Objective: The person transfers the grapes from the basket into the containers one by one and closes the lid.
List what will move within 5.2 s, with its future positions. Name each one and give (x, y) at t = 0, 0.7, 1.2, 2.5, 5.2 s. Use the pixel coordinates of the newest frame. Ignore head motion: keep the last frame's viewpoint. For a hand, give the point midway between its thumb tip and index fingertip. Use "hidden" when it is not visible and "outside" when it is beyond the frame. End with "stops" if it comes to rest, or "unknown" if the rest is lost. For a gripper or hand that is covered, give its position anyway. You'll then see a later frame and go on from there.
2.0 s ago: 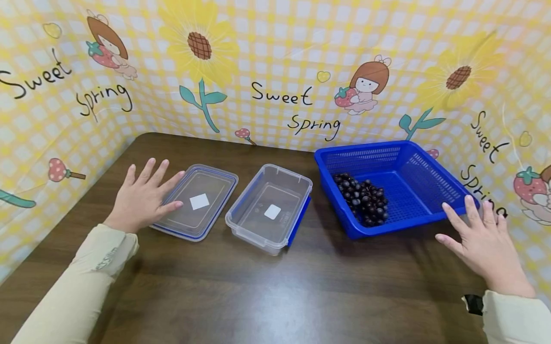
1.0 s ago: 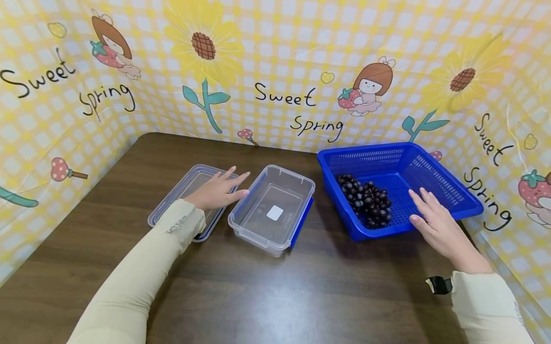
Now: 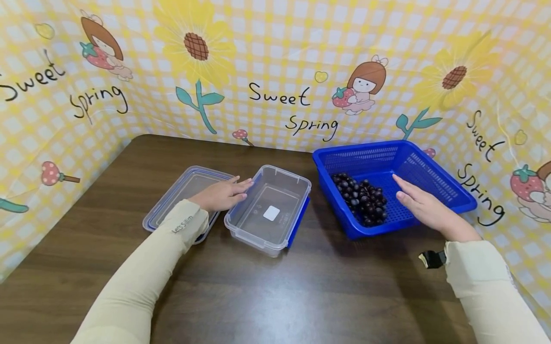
bunch of dark purple grapes: (371, 204) (371, 204) (371, 204) (372, 203) (380, 185)
right hand: (381, 182) (364, 172) (361, 176) (356, 191) (369, 180)

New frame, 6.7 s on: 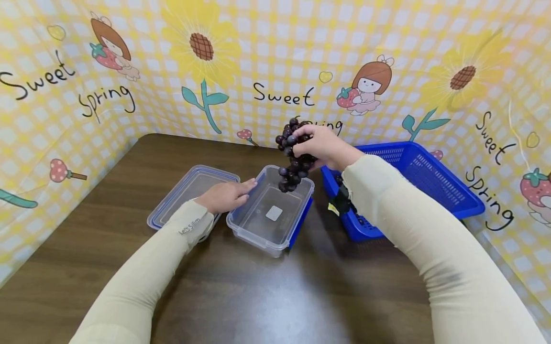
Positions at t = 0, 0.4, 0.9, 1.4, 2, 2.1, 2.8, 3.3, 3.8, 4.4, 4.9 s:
bunch of dark purple grapes: (294, 155) (282, 155) (274, 181) (266, 201) (264, 208) stops
right hand: (283, 147) (271, 149) (264, 176) (256, 195) (254, 201) (254, 201) (254, 194) (261, 193) (275, 178) (323, 175) (347, 181)

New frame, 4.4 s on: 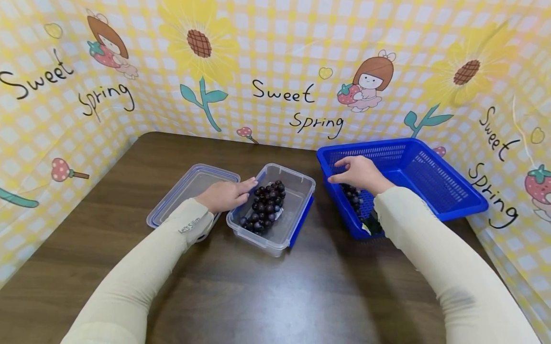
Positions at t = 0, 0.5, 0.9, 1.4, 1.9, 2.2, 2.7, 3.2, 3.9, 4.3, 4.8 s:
bunch of dark purple grapes: (353, 196) (353, 196) (353, 196) (353, 196) (345, 187) (344, 187) (343, 185) (342, 182) (343, 187) (347, 182) (349, 174)
right hand: (323, 173) (347, 179) (345, 177) (335, 179) (332, 185) (333, 188) (332, 188) (332, 187) (335, 193) (341, 182) (342, 172)

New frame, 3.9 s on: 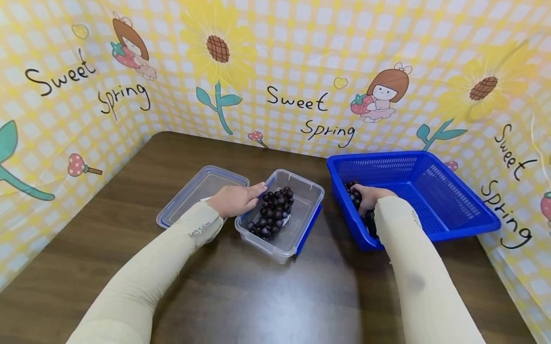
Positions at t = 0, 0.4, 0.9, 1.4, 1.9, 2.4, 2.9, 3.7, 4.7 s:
bunch of dark purple grapes: (356, 199) (362, 193) (366, 187) (380, 183) (372, 179) (353, 173) (326, 169) (299, 193) (290, 206)
right hand: (344, 203) (350, 191) (352, 182) (364, 176) (357, 172) (339, 165) (315, 163) (293, 190) (280, 205)

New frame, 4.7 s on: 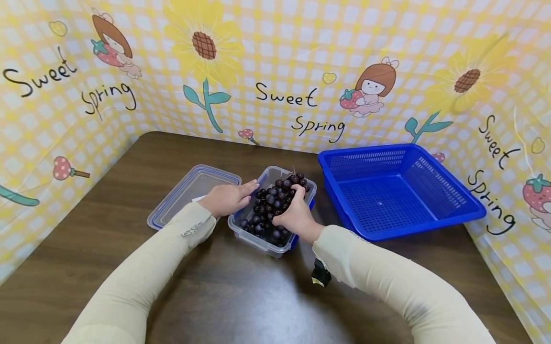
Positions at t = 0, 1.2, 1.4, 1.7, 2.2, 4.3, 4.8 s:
bunch of dark purple grapes: (282, 203) (279, 214) (281, 215) (281, 217) (281, 217) (286, 215) (286, 215)
left hand: (246, 192) (246, 191) (246, 191) (246, 191) (246, 191) (158, 213) (154, 213)
right hand: (273, 202) (274, 201) (277, 201) (281, 203) (284, 201) (198, 242) (200, 252)

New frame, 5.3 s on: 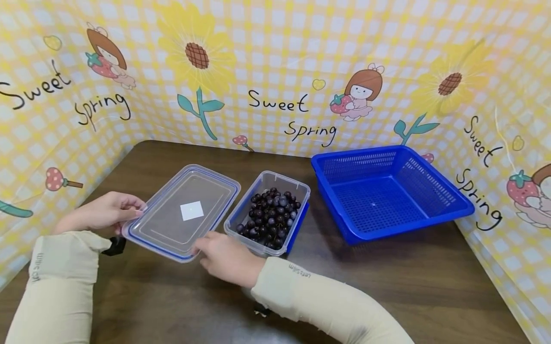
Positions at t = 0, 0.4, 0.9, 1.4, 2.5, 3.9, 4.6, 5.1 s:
clear plastic lid with blue trim: (184, 212) (207, 219) (237, 210) (255, 190) (281, 179) (272, 202) stops
left hand: (137, 213) (160, 209) (188, 202) (219, 189) (242, 177) (241, 189) (241, 191) (239, 195)
right hand: (191, 255) (232, 235) (269, 212) (293, 201) (306, 184) (288, 212) stops

